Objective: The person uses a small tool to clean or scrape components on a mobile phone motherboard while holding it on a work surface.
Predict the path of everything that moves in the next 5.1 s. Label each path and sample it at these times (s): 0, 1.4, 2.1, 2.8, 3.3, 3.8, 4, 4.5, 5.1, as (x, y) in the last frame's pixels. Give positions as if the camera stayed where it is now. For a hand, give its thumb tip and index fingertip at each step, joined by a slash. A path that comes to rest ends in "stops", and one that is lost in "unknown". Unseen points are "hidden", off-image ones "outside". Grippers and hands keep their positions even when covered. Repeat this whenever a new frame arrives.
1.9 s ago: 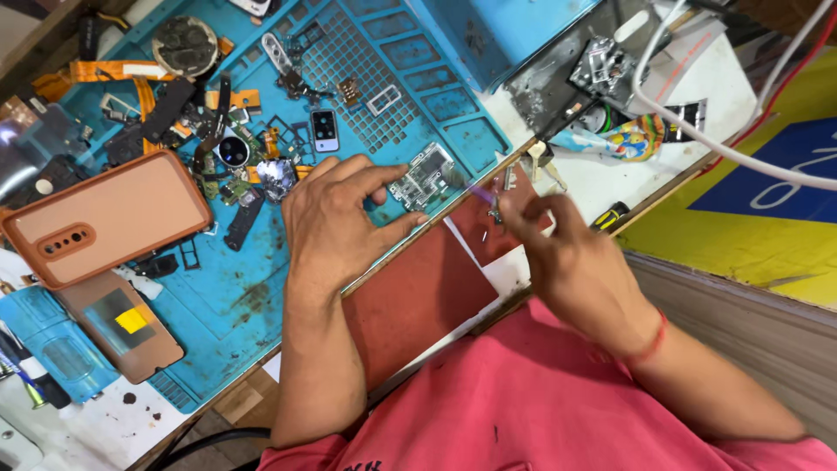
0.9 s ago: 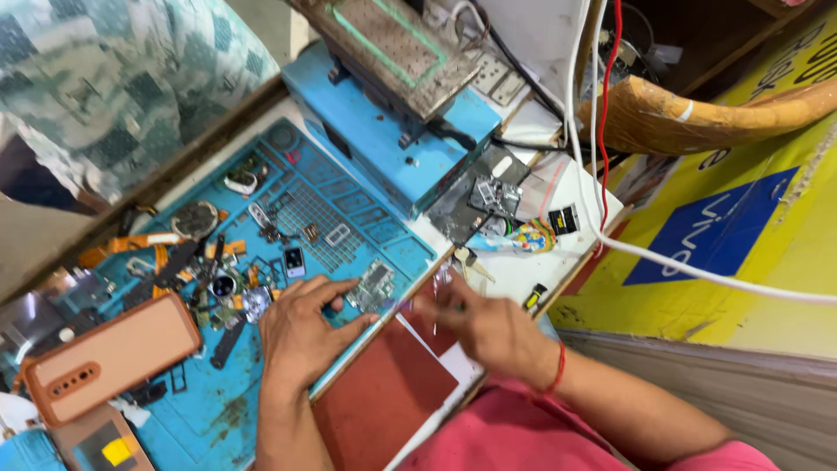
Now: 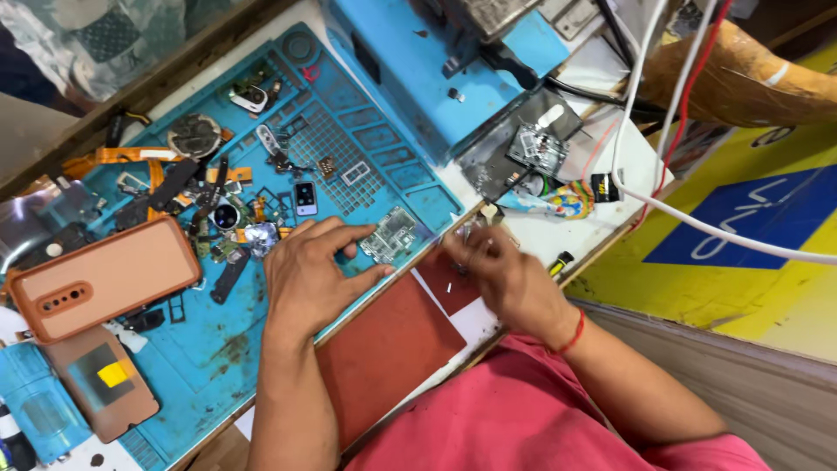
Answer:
small phone motherboard: (390, 237) (388, 244) (386, 246) (390, 246) (395, 256) (392, 247) stops
purple-handled brush: (433, 239) (438, 226) (433, 236) (423, 243) (447, 253) (445, 246) (428, 268) (436, 256) (429, 240)
right hand: (479, 268)/(444, 242) (486, 274)/(448, 255) (482, 291)/(442, 258) (477, 288)/(444, 254) (481, 291)/(450, 256) (490, 288)/(451, 259) (482, 291)/(442, 262) (475, 285)/(442, 257) (478, 295)/(437, 267)

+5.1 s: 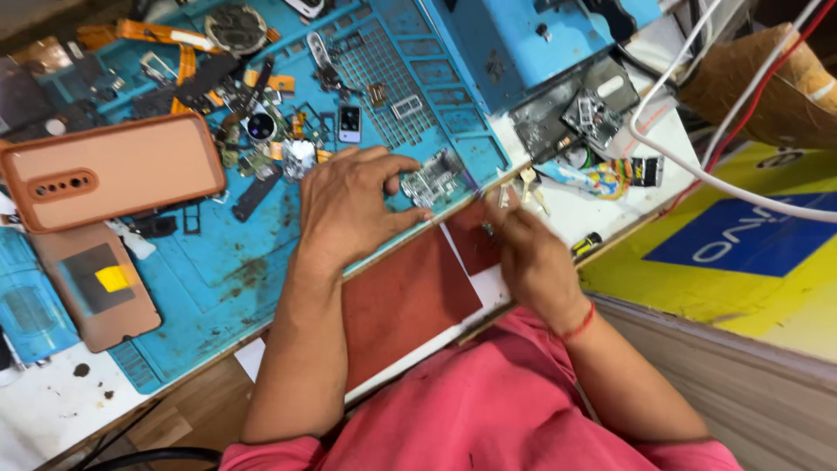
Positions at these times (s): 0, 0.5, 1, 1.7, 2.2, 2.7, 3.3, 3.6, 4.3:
small phone motherboard: (430, 181) (439, 176) (436, 178) (437, 174) (440, 174) (441, 175) (437, 185) (426, 193) (416, 196)
purple-handled brush: (471, 182) (484, 175) (469, 182) (480, 206) (462, 218) (449, 216) (479, 183) (446, 217) (457, 227)
left hand: (427, 218)/(417, 172) (433, 220)/(423, 173) (433, 217)/(425, 169) (432, 214)/(422, 166) (435, 214)/(426, 163) (438, 215)/(424, 166) (432, 220)/(423, 176) (419, 227)/(407, 188) (416, 234)/(408, 215)
right hand: (507, 246)/(476, 209) (517, 242)/(484, 204) (507, 251)/(485, 207) (522, 252)/(496, 209) (514, 248)/(484, 214) (502, 237)/(472, 209) (519, 240)/(482, 206) (499, 254)/(468, 219) (502, 259)/(469, 227)

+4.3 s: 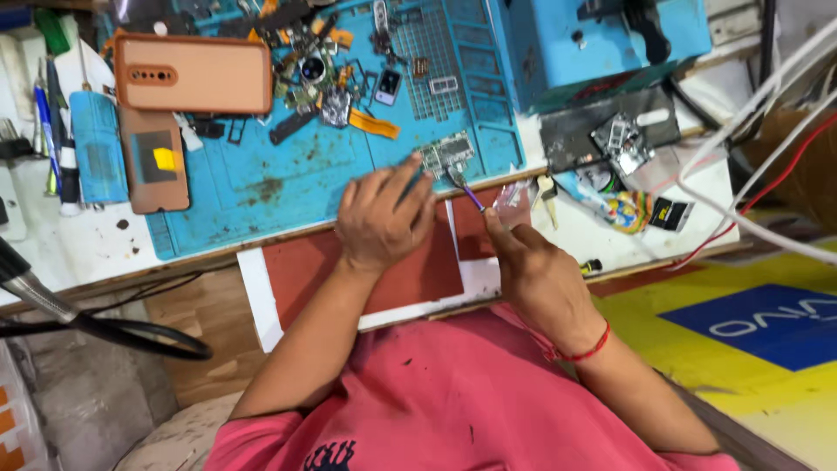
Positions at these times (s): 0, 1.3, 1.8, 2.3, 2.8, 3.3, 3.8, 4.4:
small phone motherboard: (443, 156) (450, 149) (451, 149) (452, 170) stops
purple-handled brush: (473, 198) (466, 200) (484, 169) (487, 185) (477, 188) (488, 176) (498, 195) (482, 195)
left hand: (434, 191)/(430, 171) (439, 185)/(436, 173) (445, 193)/(438, 180) (447, 192)/(439, 147) (451, 196)/(440, 169) (448, 204)/(436, 176) (446, 199)/(434, 170) (448, 202)/(433, 178)
right hand: (508, 240)/(485, 200) (493, 247)/(476, 199) (514, 232)/(493, 186) (511, 229)/(495, 190) (513, 243)/(493, 200) (517, 237)/(496, 194) (529, 237)/(507, 198) (518, 241)/(494, 205)

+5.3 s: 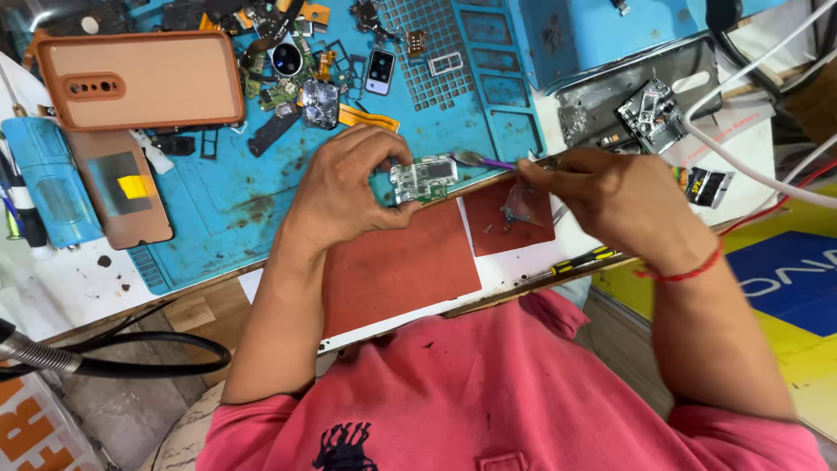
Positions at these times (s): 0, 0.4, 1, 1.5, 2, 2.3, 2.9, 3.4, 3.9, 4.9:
small phone motherboard: (424, 178) (421, 173) (430, 170) (427, 166) (426, 169) (428, 171) (428, 168) (427, 166) (431, 162) (432, 160)
purple-handled brush: (498, 164) (448, 166) (459, 174) (454, 202) (445, 171) (449, 174) (464, 183) (467, 172) (468, 170) (442, 196)
left hand: (409, 204)/(398, 161) (410, 198)/(401, 161) (419, 199)/(410, 164) (429, 194)/(405, 166) (425, 203)/(407, 180) (426, 203)/(408, 182) (425, 193)/(403, 167) (421, 202)/(410, 190) (427, 204)/(415, 200) (425, 202)/(422, 199)
right hand: (555, 181)/(518, 158) (535, 197)/(486, 165) (493, 235)/(478, 188) (489, 266)/(475, 216) (481, 231)/(463, 190) (478, 232)/(464, 189) (510, 239)/(483, 192) (507, 229)/(488, 185) (517, 232)/(486, 180) (487, 247)/(458, 205)

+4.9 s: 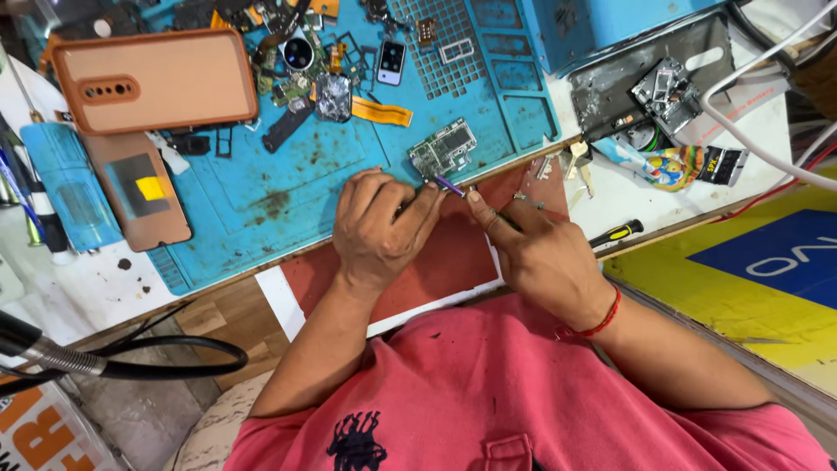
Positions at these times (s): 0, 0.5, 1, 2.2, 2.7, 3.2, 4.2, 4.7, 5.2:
small phone motherboard: (442, 149) (436, 154) (433, 154) (428, 148) (426, 151) (421, 146) (427, 145) (428, 145) (421, 158)
purple-handled brush: (451, 186) (451, 192) (452, 187) (458, 171) (468, 195) (447, 132) (453, 163) (452, 179) (444, 179)
left hand: (436, 192)/(433, 188) (433, 196)/(428, 193) (432, 195)/(424, 194) (426, 190)/(420, 188) (429, 186)/(421, 186) (428, 188)/(418, 192) (428, 192)/(422, 192) (425, 185)/(412, 167) (417, 195)/(393, 158)
right hand: (497, 236)/(468, 195) (494, 231)/(463, 201) (506, 229)/(470, 200) (517, 227)/(477, 185) (509, 255)/(484, 204) (492, 198)/(472, 151) (505, 220)/(471, 177) (498, 231)/(465, 187) (502, 223)/(462, 190)

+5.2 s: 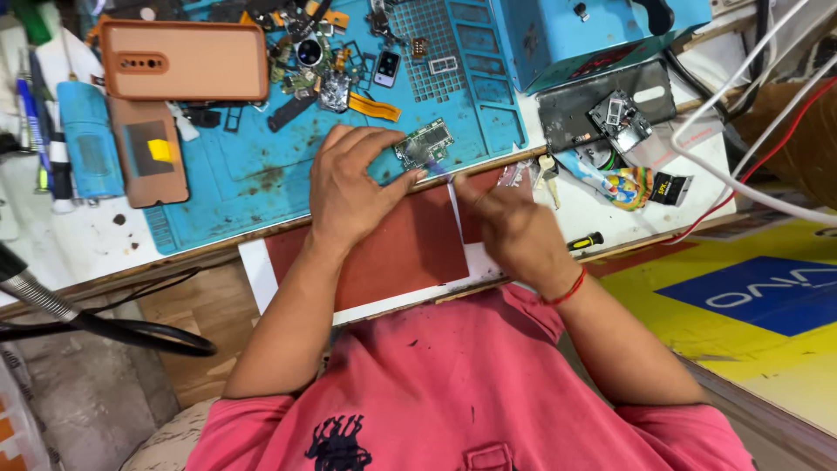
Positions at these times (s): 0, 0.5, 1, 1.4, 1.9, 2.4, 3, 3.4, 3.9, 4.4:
small phone motherboard: (424, 145) (426, 138) (422, 128) (420, 138) (419, 147) (421, 136) (423, 132) (428, 132) stops
purple-handled brush: (442, 170) (431, 157) (439, 157) (471, 139) (436, 159) (458, 171) (444, 166) (439, 145) (450, 178) (448, 174)
left hand: (417, 179)/(400, 141) (410, 173)/(402, 139) (412, 165)/(405, 159) (416, 176)/(408, 168) (414, 175)/(408, 168) (415, 161)/(408, 158) (418, 162)/(409, 158) (416, 171)/(409, 160) (419, 168)/(408, 119) (427, 165)/(406, 119)
right hand: (492, 216)/(457, 180) (482, 184)/(453, 161) (492, 211)/(453, 166) (513, 186)/(490, 150) (474, 206)/(452, 171) (489, 212)/(470, 173) (483, 211)/(456, 175) (476, 199)/(461, 163) (497, 227)/(469, 181) (502, 221)/(465, 172)

